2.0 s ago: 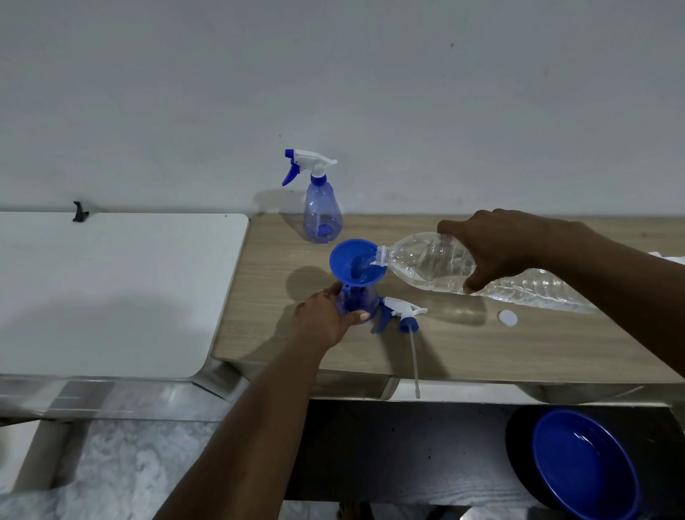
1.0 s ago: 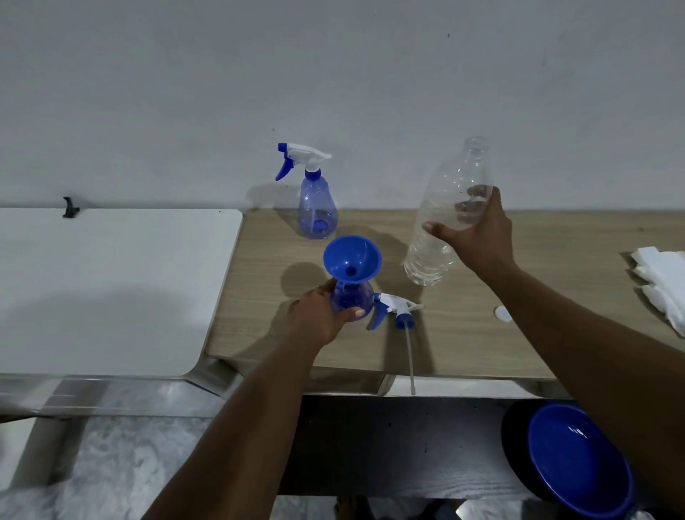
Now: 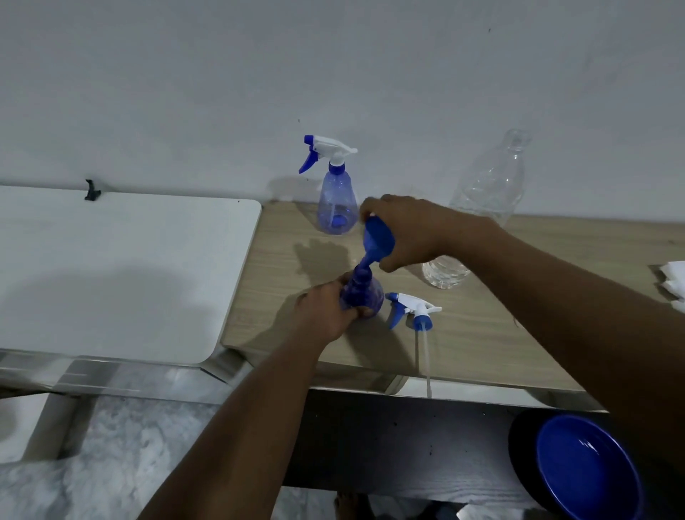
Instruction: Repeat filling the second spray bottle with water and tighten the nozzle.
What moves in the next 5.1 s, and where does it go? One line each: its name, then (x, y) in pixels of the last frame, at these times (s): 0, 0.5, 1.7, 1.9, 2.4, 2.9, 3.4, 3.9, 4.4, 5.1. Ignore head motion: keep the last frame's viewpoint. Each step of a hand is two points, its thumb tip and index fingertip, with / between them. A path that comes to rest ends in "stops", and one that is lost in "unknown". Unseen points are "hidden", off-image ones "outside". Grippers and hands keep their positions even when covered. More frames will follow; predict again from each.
blue funnel: (376, 239) (385, 257) (384, 270) stops
round blue spray bottle: (363, 294) (354, 291) (366, 299) (373, 301) (374, 305) (369, 307) (373, 307) (371, 308) (407, 329) (465, 351)
white and blue spray nozzle: (414, 307) (414, 307) (427, 222) (419, 180) (377, 257) (365, 266) (372, 269) (369, 268) (383, 273) (392, 296)
left hand: (371, 306)/(358, 271) (362, 304)/(345, 271) (380, 316)/(361, 281) (386, 317)/(368, 280) (386, 318)/(367, 284) (374, 317)/(360, 303) (379, 319)/(366, 298) (382, 321)/(365, 301) (409, 348)/(403, 324) (282, 314)/(279, 300)
right hand: (379, 266)/(364, 219) (377, 268)/(398, 254) (423, 230)/(431, 222) (413, 187)/(423, 182) (372, 272)/(377, 253) (363, 293)/(373, 267) (366, 291)/(381, 266) (371, 288)/(380, 266) (379, 294)/(383, 273) (386, 310)/(392, 321)

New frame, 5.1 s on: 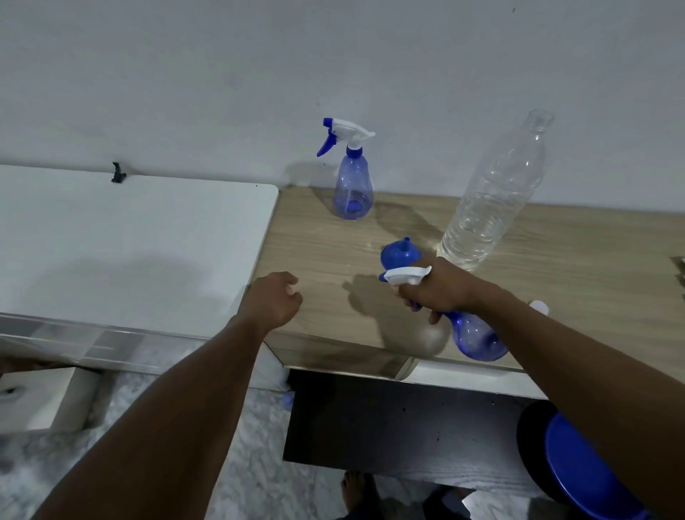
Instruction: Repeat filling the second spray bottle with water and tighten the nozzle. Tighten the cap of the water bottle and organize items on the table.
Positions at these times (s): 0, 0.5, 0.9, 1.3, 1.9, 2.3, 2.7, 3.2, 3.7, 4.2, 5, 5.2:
clear plastic water bottle: (495, 193) (495, 193) (495, 193) (495, 193) (495, 193) (495, 193) (495, 193) (495, 193) (502, 196) (515, 209) stops
round blue spray bottle: (477, 335) (469, 327) (450, 320) (404, 265) (403, 199) stops
white and blue spray nozzle: (407, 277) (401, 268) (398, 256) (400, 202) (403, 155) (404, 154) (412, 154) stops
white bottle cap: (539, 308) (539, 308) (539, 308) (539, 308) (539, 308) (539, 308) (537, 304) (534, 299) (553, 232) (585, 122) (576, 126) (577, 125)
left hand: (298, 293)/(296, 280) (303, 296)/(302, 279) (307, 289)/(306, 273) (321, 268)/(319, 253) (348, 240)/(346, 223) (355, 237)/(354, 219) (375, 248)/(379, 238) (487, 254)/(449, 210) (515, 233)/(472, 193) (528, 243)/(486, 203) stops
right hand: (400, 290)/(406, 301) (397, 283)/(397, 288) (392, 270)/(396, 260) (402, 220)/(411, 209) (412, 165)/(412, 153) (419, 169)/(418, 151) (427, 218)/(421, 213) (528, 308)/(524, 289) (552, 252)/(551, 253) (580, 124)/(567, 114) (562, 135)/(546, 124) (548, 139)/(583, 133)

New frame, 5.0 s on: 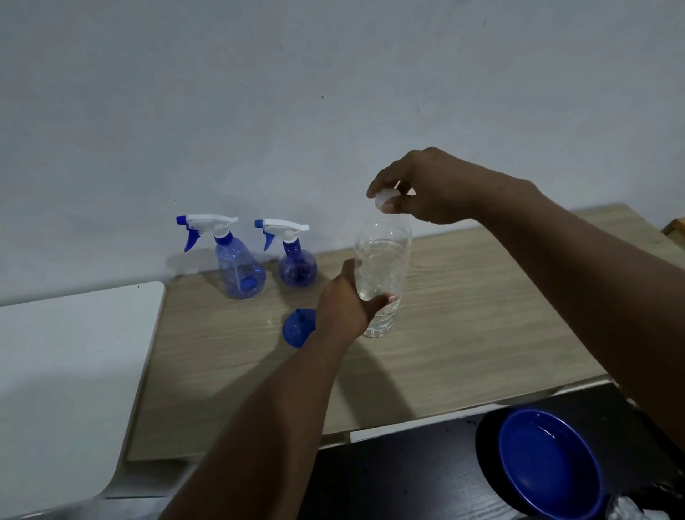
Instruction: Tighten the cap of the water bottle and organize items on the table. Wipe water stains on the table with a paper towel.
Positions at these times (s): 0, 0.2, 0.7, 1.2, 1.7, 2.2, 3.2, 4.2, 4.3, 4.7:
clear plastic water bottle: (382, 264) (384, 265) (386, 267) (382, 268) (385, 267) (410, 193) (405, 208) stops
blue funnel: (300, 327) (300, 327) (300, 327) (312, 326) (325, 324) (356, 263) (359, 261) (352, 264) stops
white bottle cap: (387, 197) (387, 197) (393, 198) (393, 202) (399, 202) (422, 121) (418, 136) stops
white paper towel sheet: (579, 283) (579, 283) (579, 283) (579, 283) (579, 283) (579, 283) (579, 283) (579, 283) (579, 283) (657, 272)
left hand: (396, 293)/(357, 261) (398, 294)/(360, 262) (397, 296)/(362, 263) (330, 320)/(317, 287) (310, 318)/(314, 309) (340, 247)/(347, 241) (358, 254)/(350, 236) (591, 303)/(574, 302) (619, 291)/(593, 301) (607, 290)/(579, 288)
right hand: (381, 205)/(370, 196) (370, 212)/(400, 199) (364, 198)/(400, 199) (362, 261)/(393, 216) (367, 259)/(397, 220) (393, 164)/(423, 143) (417, 189)/(440, 184) outside/(679, 300) outside/(675, 291) (663, 271)/(642, 273)

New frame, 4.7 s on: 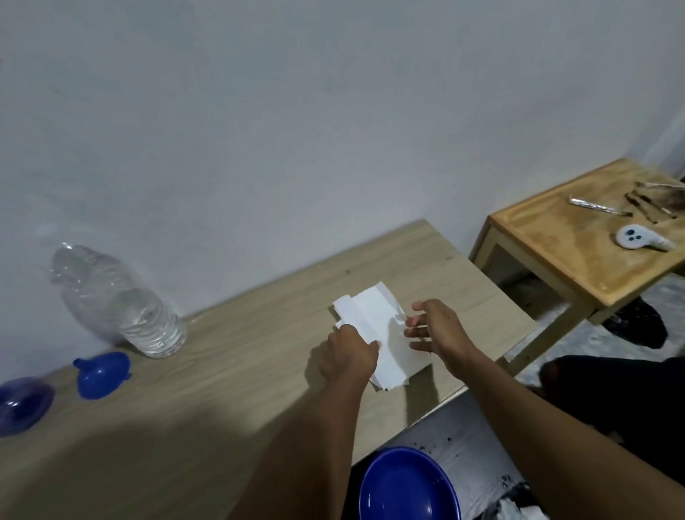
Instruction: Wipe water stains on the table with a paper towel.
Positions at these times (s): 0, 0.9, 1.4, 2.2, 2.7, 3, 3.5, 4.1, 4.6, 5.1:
white paper towel sheet: (380, 332) (378, 331) (365, 332) (342, 333) (318, 341) (277, 371) (94, 489) outside outside outside
left hand: (378, 340)/(356, 340) (354, 316)/(353, 322) (336, 314)/(337, 318) (302, 318)/(303, 321) (269, 329)/(267, 326) (225, 349)/(232, 354) (58, 434)/(70, 425) outside outside outside
right hand: (422, 307)/(410, 310) (412, 299)/(402, 317) (402, 298)/(392, 318) (378, 310)/(378, 326) (375, 315)/(380, 334) (338, 318)/(339, 321) (127, 434)/(129, 417) outside outside outside

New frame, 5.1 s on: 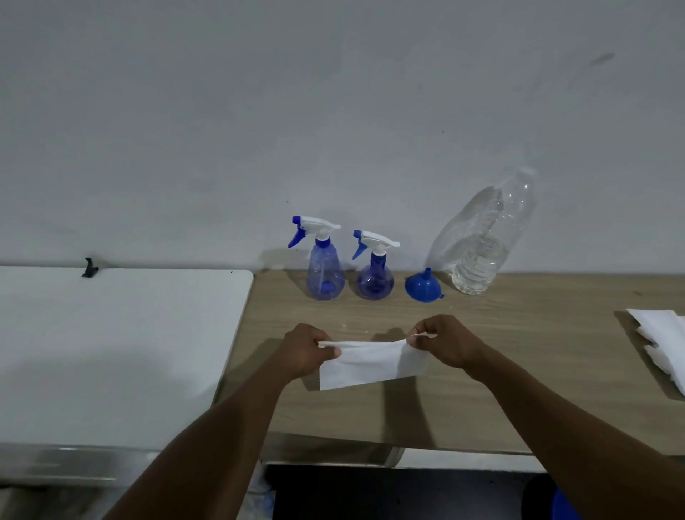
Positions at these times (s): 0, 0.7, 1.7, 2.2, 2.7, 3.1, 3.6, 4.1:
white paper towel sheet: (372, 362) (324, 326) (303, 332) (333, 321) (455, 325) (501, 336) (518, 357) (364, 331)
left hand: (339, 351)/(333, 354) (275, 352)/(282, 343) (266, 356)/(267, 336) (300, 345)/(305, 333) (376, 340)/(381, 330) (459, 358)/(456, 345) (398, 364)/(398, 353) (233, 372)/(240, 362)
right hand: (413, 337)/(411, 342) (366, 346)/(356, 343) (306, 348)/(295, 322) (336, 336)/(332, 313) (451, 336)/(456, 312) (500, 336)/(507, 313) (493, 351)/(524, 349) (326, 332)/(363, 324)

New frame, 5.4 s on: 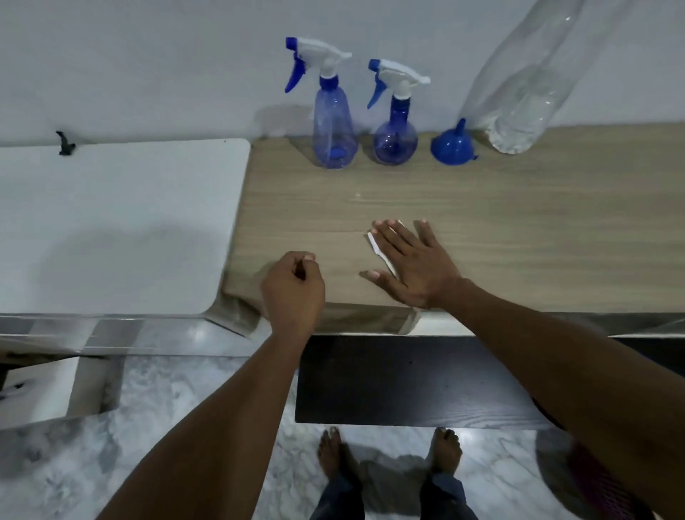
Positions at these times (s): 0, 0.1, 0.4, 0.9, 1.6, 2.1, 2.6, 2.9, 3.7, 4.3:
white paper towel sheet: (381, 253) (430, 250) (545, 252) (623, 251) (393, 249) (306, 267) (251, 303) (343, 319) outside outside
left hand: (306, 258)/(317, 261) (349, 255)/(359, 258) (468, 252)/(474, 252) (484, 266)/(492, 265) (272, 296)/(283, 303) (224, 311)/(232, 319) (222, 318)/(230, 321) (257, 310)/(266, 310) outside outside
right hand: (373, 270)/(376, 231) (423, 267)/(427, 228) (540, 266)/(540, 227) (608, 250)/(639, 237) (364, 250)/(413, 241) (300, 274)/(319, 242) (276, 314)/(255, 302) (347, 303)/(335, 305) outside outside

